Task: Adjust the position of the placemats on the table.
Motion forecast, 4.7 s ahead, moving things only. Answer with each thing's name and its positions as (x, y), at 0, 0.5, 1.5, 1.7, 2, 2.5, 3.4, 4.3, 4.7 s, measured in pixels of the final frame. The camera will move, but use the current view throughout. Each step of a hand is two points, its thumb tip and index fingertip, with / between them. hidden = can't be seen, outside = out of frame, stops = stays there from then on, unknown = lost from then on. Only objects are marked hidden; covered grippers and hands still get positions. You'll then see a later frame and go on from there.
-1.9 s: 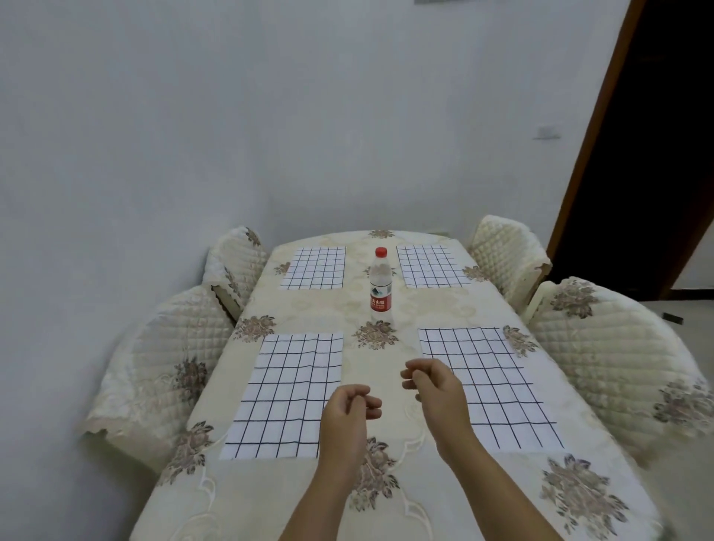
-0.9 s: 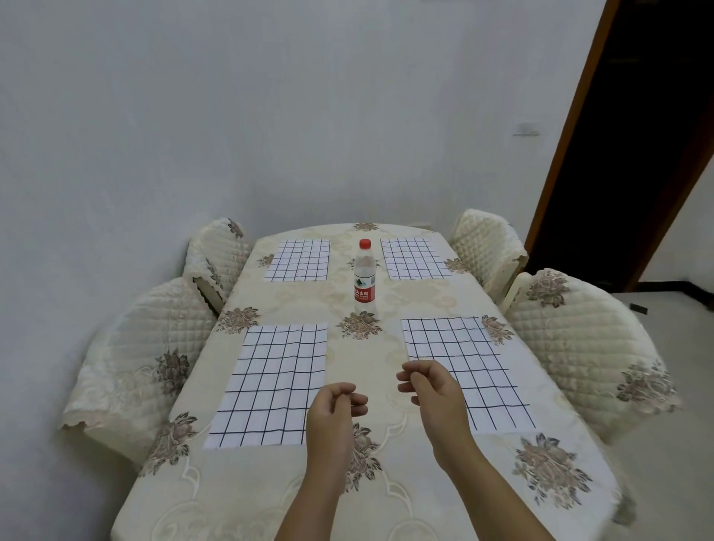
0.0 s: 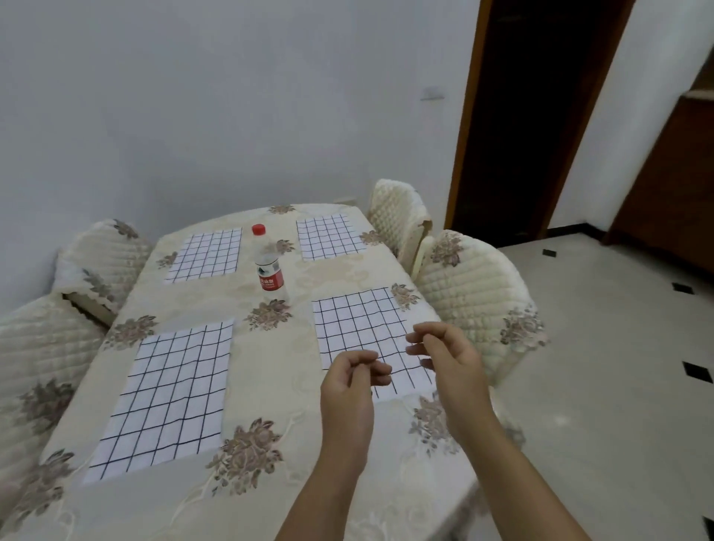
left hand: (366, 363)/(383, 357) (632, 305)/(655, 298) (580, 184)/(588, 177) (565, 171)/(571, 165) (530, 150)/(535, 145) (442, 140)/(445, 136) (336, 136)/(337, 131) (306, 182)/(300, 180) (322, 204)/(318, 203)
right hand: (427, 335)/(414, 328) (703, 301)/(692, 294) (614, 177)/(608, 172) (593, 165)/(588, 161) (552, 139)/(548, 136) (455, 134)/(453, 131) (337, 128)/(338, 126) (282, 176)/(286, 172) (292, 211)/(295, 211)

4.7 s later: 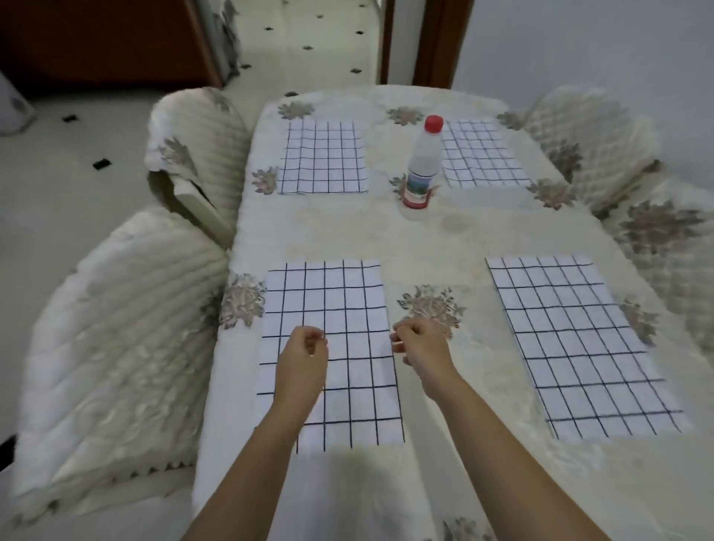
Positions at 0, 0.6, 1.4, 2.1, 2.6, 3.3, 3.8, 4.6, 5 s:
left hand: (319, 337)/(328, 331) (354, 411)/(333, 350) (351, 398)/(332, 344) (351, 386)/(332, 339) (346, 392)/(333, 338) (323, 382)/(322, 364) (292, 383)/(291, 363) (520, 364)/(511, 356) (537, 360)/(545, 363)
right hand: (401, 325)/(392, 327) (384, 342)/(398, 348) (387, 339)/(389, 346) (388, 337)/(393, 344) (389, 338)/(392, 347) (341, 371)/(346, 353) (376, 382)/(384, 353) (602, 353)/(589, 349) (656, 351)/(654, 353)

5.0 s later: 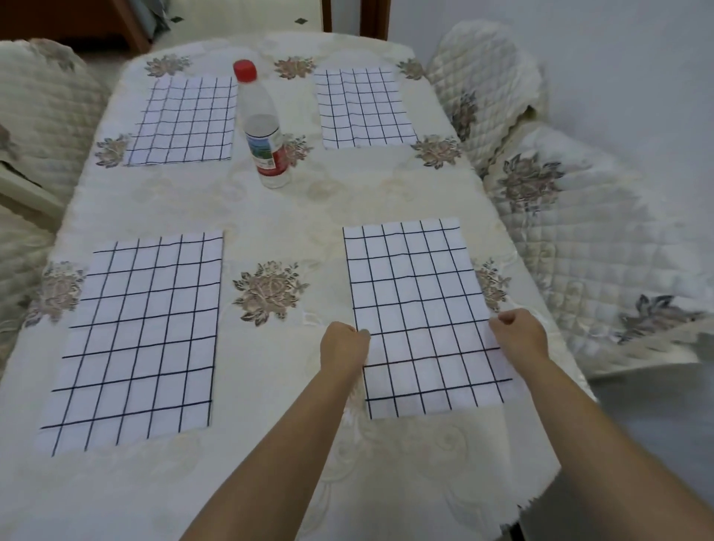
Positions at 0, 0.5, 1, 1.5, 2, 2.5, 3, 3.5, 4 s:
left hand: (361, 337)/(355, 341) (357, 330)/(352, 333) (350, 328)/(347, 328) (347, 325)/(348, 328) (384, 304)/(368, 290) (363, 259)/(349, 239) (357, 239)/(346, 218) (387, 310)/(375, 293) (355, 364)/(343, 342)
right hand: (492, 318)/(497, 319) (481, 315)/(489, 324) (486, 310)/(486, 321) (486, 306)/(491, 317) (395, 309)/(394, 282) (458, 266)/(467, 259) (409, 234)/(413, 218) (404, 300)/(409, 284) (476, 346)/(484, 327)

